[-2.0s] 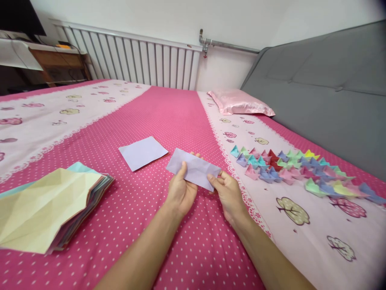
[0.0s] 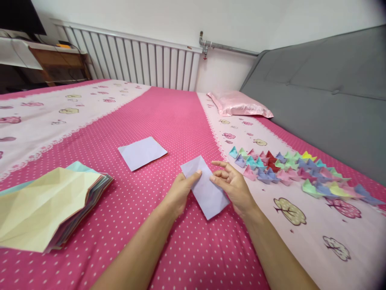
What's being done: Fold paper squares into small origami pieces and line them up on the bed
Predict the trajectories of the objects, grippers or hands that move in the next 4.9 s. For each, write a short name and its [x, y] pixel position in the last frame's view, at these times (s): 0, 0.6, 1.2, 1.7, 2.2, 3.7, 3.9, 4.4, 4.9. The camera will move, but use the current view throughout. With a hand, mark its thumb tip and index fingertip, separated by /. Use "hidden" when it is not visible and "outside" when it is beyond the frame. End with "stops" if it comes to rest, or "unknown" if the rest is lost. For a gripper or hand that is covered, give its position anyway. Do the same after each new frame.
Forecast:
lavender origami paper: [205, 188] [209, 171] [205, 173] [205, 170] [213, 182] [203, 179] [202, 184] [205, 171] [204, 162]
left hand: [203, 170]/[206, 171] [206, 177]/[202, 162] [203, 177]/[203, 167] [202, 174]/[202, 172] [217, 183]/[214, 184] [201, 169]/[203, 173] [199, 167]/[199, 173] [205, 176]/[203, 177] [201, 167]/[197, 163]
right hand: [213, 175]/[214, 163] [220, 169]/[217, 165] [212, 174]/[211, 166] [215, 172]/[214, 170] [217, 169]/[217, 170] [213, 174]/[209, 173] [212, 174]/[208, 176] [218, 168]/[216, 170] [215, 171]/[216, 171]

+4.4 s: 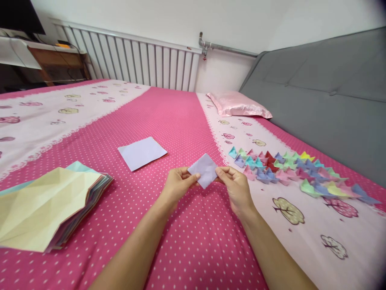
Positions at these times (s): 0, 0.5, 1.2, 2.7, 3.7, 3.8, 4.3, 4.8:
lavender origami paper: [204, 171] [204, 163] [192, 165] [187, 167] [193, 164] [192, 163] [199, 163] [196, 161]
left hand: [205, 176]/[203, 177] [201, 167]/[197, 163] [207, 174]/[198, 165] [190, 165]/[188, 160] [197, 174]/[200, 163] [198, 174]/[202, 166] [208, 178]/[213, 173] [204, 173]/[208, 172]
right hand: [218, 168]/[216, 170] [215, 171]/[215, 171] [200, 183]/[200, 179] [200, 187]/[200, 166] [208, 177]/[206, 173] [210, 175]/[208, 174] [212, 172]/[220, 172] [212, 172]/[212, 171]

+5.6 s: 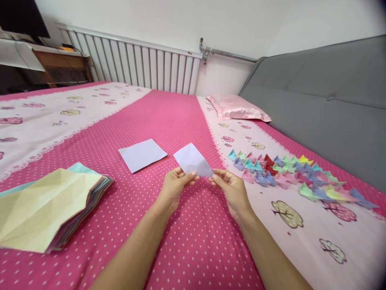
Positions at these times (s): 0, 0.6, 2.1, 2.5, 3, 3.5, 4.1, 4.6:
lavender origami paper: [193, 161] [197, 162] [201, 169] [203, 167] [206, 168] [205, 171] [205, 172] [198, 160]
left hand: [198, 172]/[196, 167] [194, 171]/[194, 170] [198, 180]/[201, 165] [206, 180]/[205, 166] [208, 179]/[206, 165] [211, 182]/[208, 176] [210, 183]/[209, 180] [196, 168]/[193, 167]
right hand: [213, 175]/[213, 170] [210, 178]/[221, 157] [209, 180]/[206, 176] [213, 175]/[210, 175] [213, 175]/[222, 171] [214, 175]/[220, 167] [216, 173]/[217, 176] [219, 175]/[215, 176]

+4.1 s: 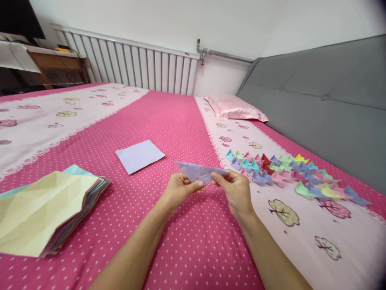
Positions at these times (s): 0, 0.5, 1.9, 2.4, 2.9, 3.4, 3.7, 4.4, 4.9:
lavender origami paper: [201, 172] [195, 161] [204, 184] [204, 182] [208, 184] [213, 183] [209, 187] [200, 181] [198, 186]
left hand: [206, 183]/[206, 181] [193, 169]/[190, 168] [198, 171]/[199, 182] [197, 170]/[197, 178] [202, 174]/[201, 173] [218, 190]/[213, 170] [203, 188]/[208, 168] [195, 175]/[202, 164] [195, 186]/[200, 177]
right hand: [212, 174]/[214, 176] [215, 175]/[212, 177] [215, 173]/[212, 170] [209, 177]/[208, 168] [201, 183]/[205, 172] [212, 182]/[211, 171] [213, 184]/[205, 171] [210, 180]/[205, 177] [204, 193]/[200, 179]

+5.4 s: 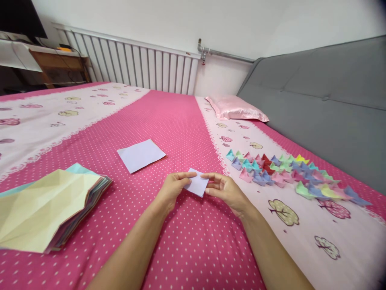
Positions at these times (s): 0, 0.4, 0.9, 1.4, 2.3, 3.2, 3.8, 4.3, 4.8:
lavender origami paper: [197, 183] [196, 182] [196, 181] [200, 182] [207, 184] [204, 181] [206, 182] [205, 188] [198, 189]
left hand: [193, 180]/[197, 175] [194, 179]/[197, 174] [193, 178]/[196, 174] [195, 181]/[199, 175] [202, 189]/[211, 176] [202, 175]/[198, 161] [203, 176]/[200, 182] [205, 182]/[201, 182] [201, 175]/[199, 183]
right hand: [206, 190]/[202, 176] [206, 189]/[202, 178] [203, 195]/[199, 177] [204, 189]/[199, 178] [205, 183]/[204, 182] [211, 175]/[218, 175] [214, 173]/[216, 166] [210, 176]/[211, 178] [205, 184]/[205, 181]

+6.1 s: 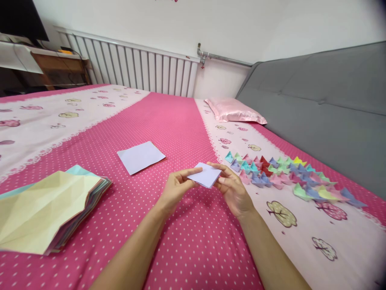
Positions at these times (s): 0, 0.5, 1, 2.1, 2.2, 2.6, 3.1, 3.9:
lavender origami paper: [205, 175] [205, 177] [207, 179] [205, 180] [205, 181] [199, 188] [196, 187] [200, 187]
left hand: [199, 181]/[203, 169] [200, 182]/[204, 171] [202, 192]/[208, 173] [201, 173]/[202, 166] [201, 175]/[204, 174] [201, 178]/[201, 184] [199, 177]/[199, 183] [203, 180]/[206, 184]
right hand: [219, 178]/[215, 165] [218, 178]/[216, 167] [214, 179]/[211, 174] [215, 173]/[219, 171] [215, 172]/[217, 170] [211, 178]/[208, 176] [206, 186]/[200, 183] [207, 182]/[214, 177]

